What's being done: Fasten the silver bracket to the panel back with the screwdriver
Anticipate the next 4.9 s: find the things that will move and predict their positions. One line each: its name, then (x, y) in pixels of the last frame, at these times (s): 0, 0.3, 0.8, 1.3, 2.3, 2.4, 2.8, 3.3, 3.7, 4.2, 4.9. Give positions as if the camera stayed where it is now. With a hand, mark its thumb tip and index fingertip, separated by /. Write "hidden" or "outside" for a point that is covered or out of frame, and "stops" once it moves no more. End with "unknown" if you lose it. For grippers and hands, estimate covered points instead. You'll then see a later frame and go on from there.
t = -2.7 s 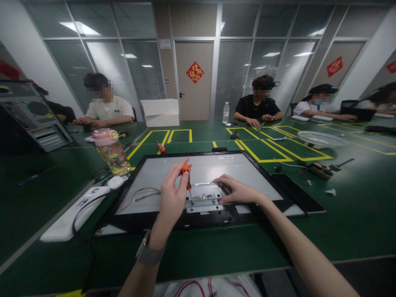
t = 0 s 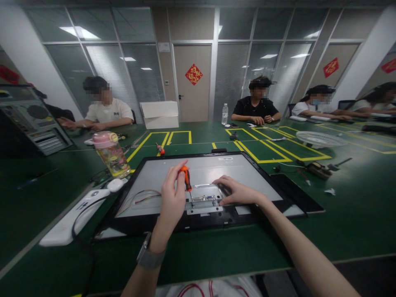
orange and black screwdriver: (188, 184) (187, 184) (188, 187) (188, 187) (187, 184) (187, 186) (186, 185) (187, 184) (187, 184) (188, 184) (204, 187)
left hand: (184, 173)/(189, 163) (184, 173)/(189, 165) (186, 173)/(189, 169) (188, 175)/(190, 167) (184, 174)/(189, 166) (185, 174)/(188, 167) (186, 174)/(189, 165) (182, 174)/(187, 163) (184, 174)/(186, 163) (185, 177)/(185, 166) (201, 182)/(198, 175)

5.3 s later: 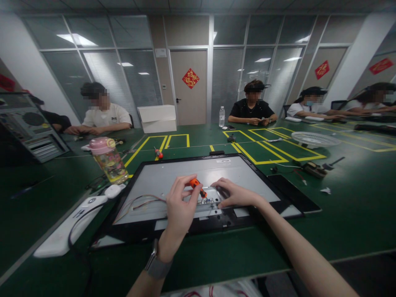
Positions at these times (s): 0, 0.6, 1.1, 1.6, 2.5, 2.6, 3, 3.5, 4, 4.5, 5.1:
orange and black screwdriver: (202, 191) (211, 187) (204, 186) (205, 189) (202, 187) (203, 186) stops
left hand: (199, 186)/(197, 178) (210, 174)/(218, 170) (200, 171)/(205, 166) (204, 176)/(208, 171) (201, 174)/(205, 168) (198, 173)/(205, 167) stops

